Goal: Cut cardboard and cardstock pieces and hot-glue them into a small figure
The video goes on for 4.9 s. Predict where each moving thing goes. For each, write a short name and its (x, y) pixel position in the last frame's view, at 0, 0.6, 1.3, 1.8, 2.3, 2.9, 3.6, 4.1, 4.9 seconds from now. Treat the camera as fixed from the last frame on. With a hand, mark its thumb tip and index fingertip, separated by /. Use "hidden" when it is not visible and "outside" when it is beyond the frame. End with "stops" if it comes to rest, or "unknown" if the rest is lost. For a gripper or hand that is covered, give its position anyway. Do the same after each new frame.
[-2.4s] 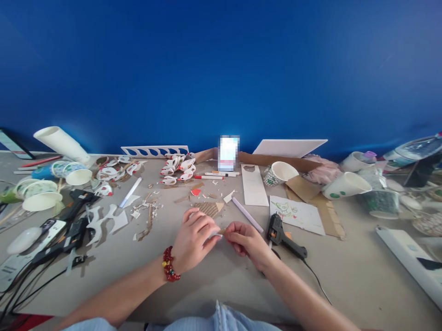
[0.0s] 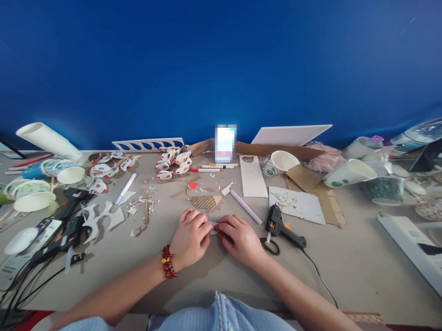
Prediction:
left hand: (208, 232)/(211, 234) (207, 240)/(214, 236) (209, 241)/(216, 236) (208, 238)/(214, 235) (211, 234)/(214, 219) (214, 233)/(217, 223) (215, 238)/(215, 226) (200, 238)/(198, 226) (212, 238)/(216, 240)
right hand: (225, 236)/(216, 231) (222, 232)/(215, 231) (224, 232)/(216, 232) (224, 231)/(217, 232) (229, 228)/(220, 228) (232, 223)/(227, 221) (223, 228)/(222, 225) (225, 229)/(220, 227) (223, 238)/(223, 238)

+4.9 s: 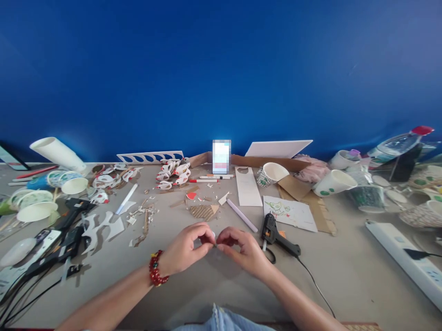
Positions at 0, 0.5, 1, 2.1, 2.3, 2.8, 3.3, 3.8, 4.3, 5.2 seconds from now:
left hand: (209, 244)/(213, 246) (219, 237)/(223, 230) (214, 244)/(217, 233) (197, 241)/(202, 243) (200, 242)/(201, 240) (209, 242)/(212, 231) (211, 249)/(214, 234) (213, 251)/(215, 236) (214, 244)/(215, 233) (197, 247)/(199, 249)
right hand: (220, 245)/(219, 245) (225, 240)/(226, 244) (219, 241)/(222, 245) (221, 245)/(216, 237) (220, 245)/(213, 234) (229, 227)/(224, 226) (223, 239)/(222, 241) (220, 241)/(222, 243) (222, 233)/(221, 233) (221, 237)/(218, 238)

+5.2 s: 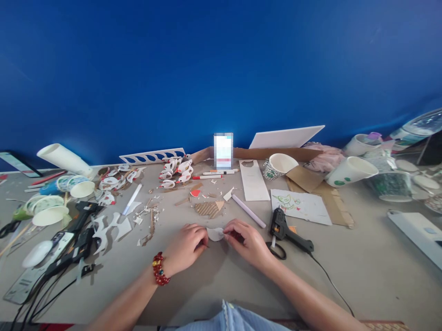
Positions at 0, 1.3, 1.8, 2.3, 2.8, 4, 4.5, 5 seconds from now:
small brown cardboard wing: hidden hidden (221, 258) (225, 258) hidden (223, 250) (220, 247) (220, 250)
left hand: (203, 245)/(205, 247) (216, 242)/(215, 247) (223, 253)/(219, 256) (218, 245)/(217, 249) (215, 242)/(215, 249) (223, 256)/(223, 255) (218, 247)/(219, 256) (215, 245)/(214, 253)
right hand: (228, 234)/(225, 235) (224, 250)/(225, 252) (224, 257)/(221, 254) (226, 246)/(226, 249) (230, 261)/(227, 262) (230, 259)/(221, 248) (226, 249)/(225, 249) (230, 251)/(231, 249)

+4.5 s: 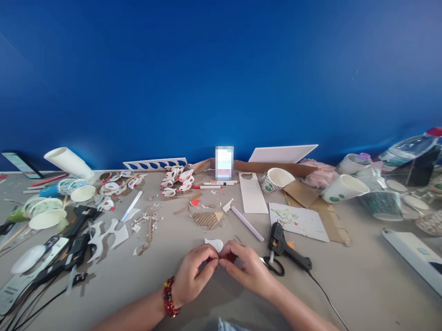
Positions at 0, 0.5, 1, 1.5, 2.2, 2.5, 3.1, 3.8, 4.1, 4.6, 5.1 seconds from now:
black hot glue gun: (282, 245) (282, 245) (283, 247) (301, 235) (233, 253) (233, 255) (233, 255) (233, 258) (230, 260) (234, 256) (234, 255)
small brown cardboard wing: (219, 259) (218, 263) (219, 260) (218, 254) (203, 239) (203, 240) stops
left hand: (216, 259)/(217, 268) (214, 256)/(212, 266) (213, 253)/(212, 263) (211, 250)/(210, 260) (199, 239)/(199, 247) stops
right hand: (224, 261)/(223, 261) (229, 264)/(229, 262) (289, 256)/(289, 243) (308, 245)/(305, 234) (226, 266)/(226, 264) (226, 265)/(226, 260) (230, 265)/(229, 261) (230, 262)/(234, 265) (231, 265)/(234, 267) (231, 260)/(232, 261) (231, 260)/(231, 261)

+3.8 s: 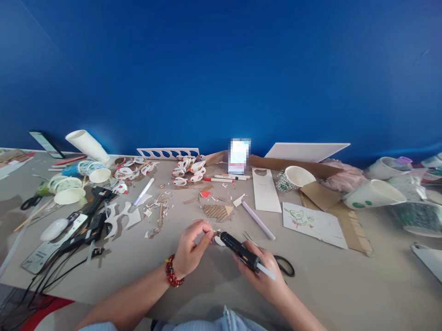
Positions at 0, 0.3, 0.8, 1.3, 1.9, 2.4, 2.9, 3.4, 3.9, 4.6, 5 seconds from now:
black hot glue gun: (243, 253) (240, 254) (245, 251) (245, 250) (243, 251) (244, 252) (281, 249) (316, 256) stops
small brown cardboard wing: (216, 234) (216, 233) (217, 234) (217, 233) (216, 234) (214, 238) (214, 237) (219, 235) (221, 237) (223, 247) (221, 250)
left hand: (211, 230)/(210, 242) (211, 230)/(210, 241) (211, 231)/(210, 242) (211, 232)/(211, 240) (210, 231)/(211, 240) (211, 231)/(210, 241) (209, 231)/(210, 239) (212, 232)/(214, 238) (215, 234)/(215, 243) (224, 244)/(222, 253) (224, 246)/(221, 255)
right hand: (239, 257)/(243, 260) (240, 259)/(243, 262) (241, 255)/(241, 255) (241, 255)/(240, 255) (239, 257)/(244, 261) (241, 255)/(242, 254) (280, 254)/(280, 244) (319, 266)/(322, 250) (233, 237)/(230, 239) (226, 249)/(226, 248) (225, 252)/(227, 252)

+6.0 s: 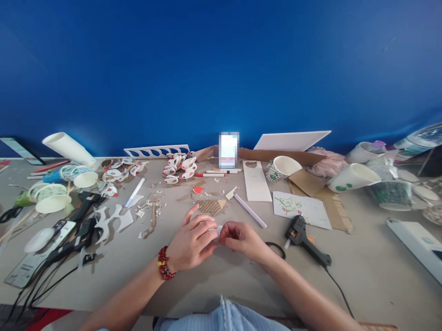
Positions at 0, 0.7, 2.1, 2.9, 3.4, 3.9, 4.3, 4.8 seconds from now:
left hand: (214, 242)/(219, 239) (216, 235)/(216, 232) (213, 231)/(213, 229) (212, 230)/(214, 228) (210, 231)/(215, 234) stops
right hand: (225, 242)/(222, 242) (225, 236)/(220, 235) stops

